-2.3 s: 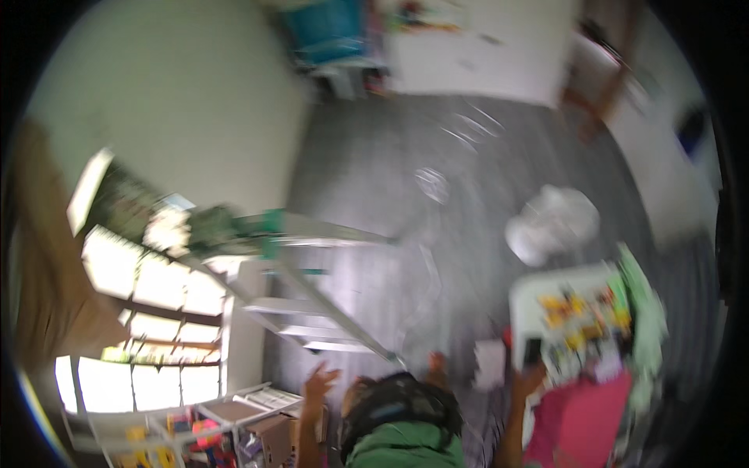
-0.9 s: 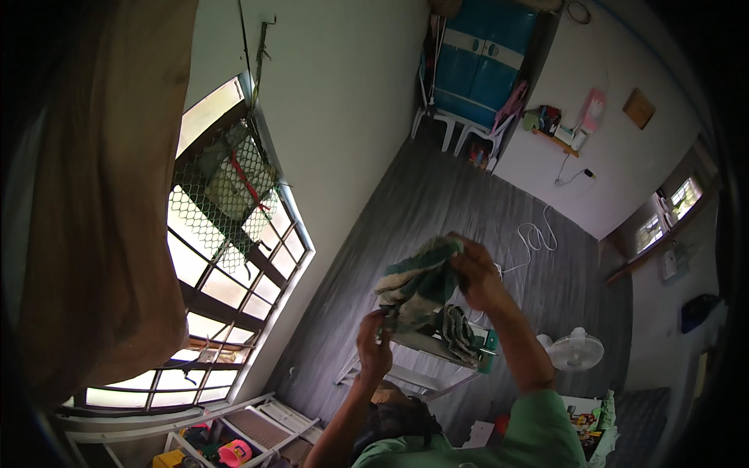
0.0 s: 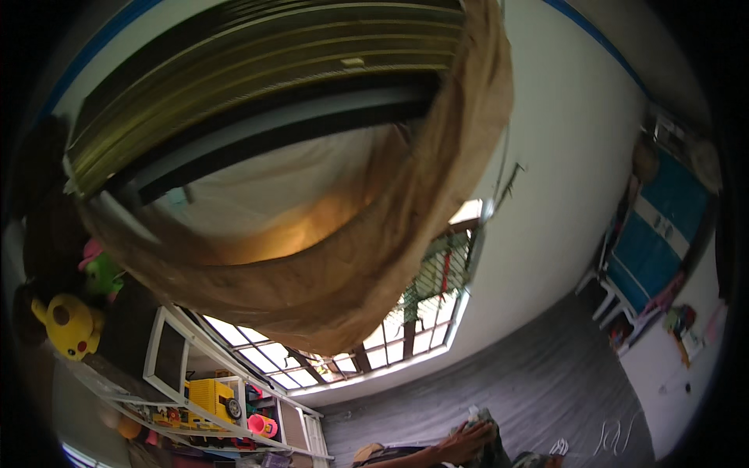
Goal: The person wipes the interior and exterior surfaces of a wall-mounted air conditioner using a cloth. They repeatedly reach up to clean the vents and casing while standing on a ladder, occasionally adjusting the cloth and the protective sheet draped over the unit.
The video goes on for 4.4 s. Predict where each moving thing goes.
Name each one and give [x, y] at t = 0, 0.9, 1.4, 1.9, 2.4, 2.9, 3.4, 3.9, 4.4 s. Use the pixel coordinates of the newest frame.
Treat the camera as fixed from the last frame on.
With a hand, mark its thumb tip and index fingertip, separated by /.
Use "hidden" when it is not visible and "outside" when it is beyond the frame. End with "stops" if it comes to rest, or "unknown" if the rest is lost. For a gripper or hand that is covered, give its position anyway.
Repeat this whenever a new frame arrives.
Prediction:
green and white cleaning cloth: [486, 435] [515, 342] [392, 368] [225, 149] [388, 106] [402, 129] [436, 131] [466, 110] [317, 130]
left hand: [471, 453]/[491, 434] [400, 401]/[405, 382] [382, 385]/[379, 360] [271, 366]/[259, 352] [293, 383]/[285, 374] [310, 370]/[304, 364] [316, 371]/[311, 366] [312, 374]/[306, 365] [293, 384]/[286, 378]
right hand: [525, 454]/[529, 451] [578, 296]/[567, 281] [379, 382]/[371, 377] [232, 134]/[244, 111] [407, 96]/[417, 92] [400, 83]/[409, 74] [447, 105]/[448, 100] [457, 105]/[464, 92] [226, 141]/[244, 145]

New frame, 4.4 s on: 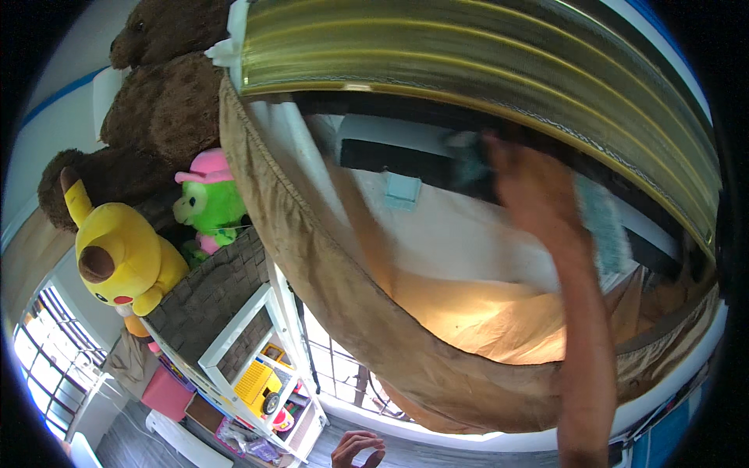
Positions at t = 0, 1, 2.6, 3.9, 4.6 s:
green and white cleaning cloth: [585, 216] [443, 199] [656, 392] [674, 236] [347, 98]
tan protective cover sheet: [451, 316] [451, 316] [486, 346] [476, 346] [480, 357]
left hand: [382, 450]/[379, 442] [347, 445]/[343, 440] [298, 362]/[252, 343] outside outside
right hand: [501, 159]/[509, 176] [449, 238]/[448, 209] [652, 414]/[661, 373] [713, 245]/[700, 215] [468, 102]/[431, 108]

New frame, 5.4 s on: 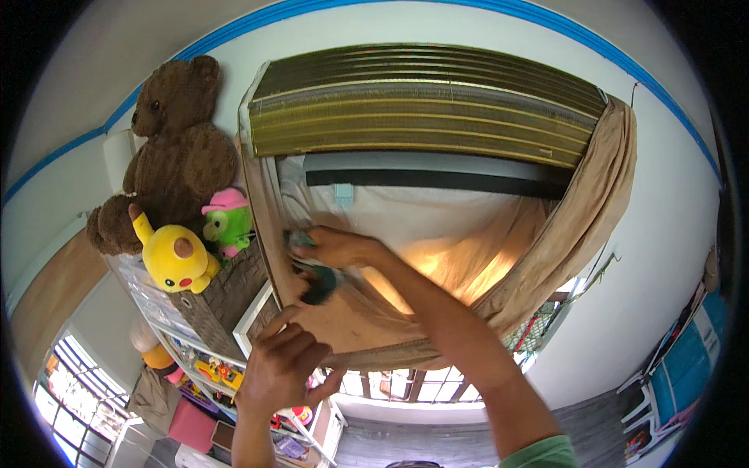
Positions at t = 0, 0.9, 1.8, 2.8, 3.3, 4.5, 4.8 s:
green and white cleaning cloth: [310, 269] [454, 273] [456, 257] [430, 262] [417, 277] [412, 280] [415, 291]
tan protective cover sheet: [439, 275] [426, 303] stops
left hand: [335, 366]/[325, 356] [452, 284]/[444, 280] [441, 262]/[448, 235] [422, 277]/[413, 236] [406, 280]/[409, 267] [407, 289]/[403, 276] [418, 310]/[413, 304]
right hand: [296, 252]/[298, 248] [489, 252]/[482, 242] [450, 263]/[448, 261] [430, 263]/[427, 253] [410, 295]/[415, 289] [414, 292]/[418, 286] [422, 292]/[420, 283]

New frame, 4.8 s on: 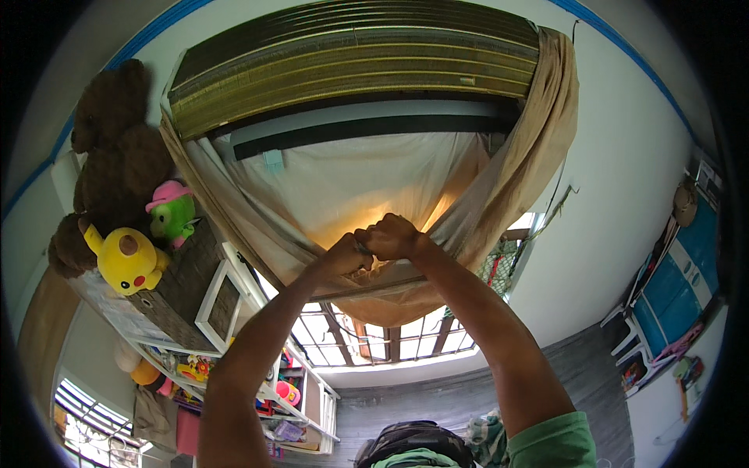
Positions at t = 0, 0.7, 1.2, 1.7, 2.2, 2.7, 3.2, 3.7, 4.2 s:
green and white cleaning cloth: [364, 246] [363, 224] [368, 243] [360, 225] [470, 172] [527, 120] [541, 97] [515, 94] [474, 113]
tan protective cover sheet: [374, 269] [374, 269] [374, 269] [374, 269] [382, 227] [387, 225] [371, 225] stops
left hand: [370, 265]/[364, 260] [355, 225]/[358, 211] [374, 254]/[372, 245] [354, 245]/[351, 215] [397, 284]/[396, 260] [434, 305]/[455, 283] [413, 310]/[438, 279] [408, 311]/[429, 287] [406, 312]/[426, 288]
right hand: [371, 246]/[367, 238] [366, 239]/[372, 238] [375, 233]/[366, 225] [370, 249]/[373, 228] [477, 157]/[466, 155] [554, 130]/[541, 104] [561, 104]/[544, 88] [534, 99]/[523, 82] [509, 107]/[490, 86]

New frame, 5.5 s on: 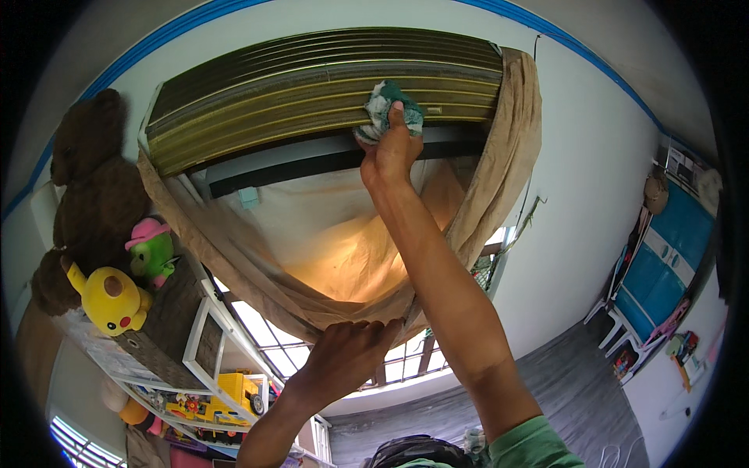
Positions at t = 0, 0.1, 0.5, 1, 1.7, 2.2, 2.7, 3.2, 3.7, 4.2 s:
green and white cleaning cloth: [390, 112] [393, 116] [357, 117] [315, 127] [277, 173] [243, 172] [217, 163] [192, 162] [179, 164] [179, 173]
left hand: [378, 350]/[392, 323] [377, 351]/[392, 323] [369, 352]/[384, 323] [330, 342]/[305, 321] [308, 349]/[286, 333] [289, 356]/[266, 347] [282, 366]/[262, 351] [278, 369]/[256, 354] [276, 370]/[254, 352] [275, 372]/[253, 358]
right hand: [394, 107]/[400, 107] [389, 111]/[400, 110] [359, 109]/[369, 111] [316, 120]/[327, 120] [271, 157]/[290, 153] [239, 158]/[256, 153] [214, 156]/[237, 147] [179, 164]/[204, 149] [162, 170]/[193, 155] [162, 170]/[191, 161]

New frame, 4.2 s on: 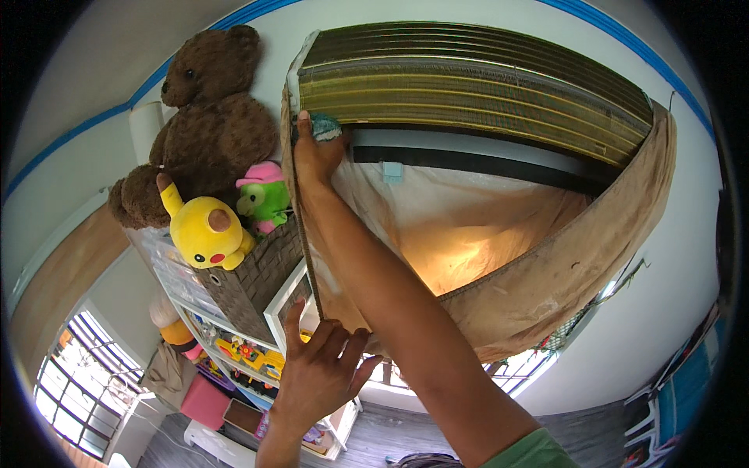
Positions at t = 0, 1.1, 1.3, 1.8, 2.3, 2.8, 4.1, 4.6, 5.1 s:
green and white cleaning cloth: [321, 126] [389, 159] [463, 141] [494, 139] [441, 213] [493, 247] [463, 269] [486, 265] [463, 277]
tan protective cover sheet: [462, 271] [469, 268] [448, 273] [471, 274] [489, 287] stops
left hand: [375, 358]/[359, 339] [400, 358]/[387, 341] [409, 356]/[397, 339] [421, 354]/[410, 336] [441, 289]/[429, 253] [492, 255]/[494, 232] [459, 288]/[457, 279] [455, 278]/[494, 251] [460, 285]/[456, 277]
right hand: [304, 118]/[336, 118] [381, 154]/[412, 145] [461, 130]/[478, 131] [490, 125]/[510, 130] [440, 191]/[437, 189] [497, 242]/[488, 235] [470, 279]/[471, 269] [470, 284]/[481, 284] [468, 287]/[472, 284]

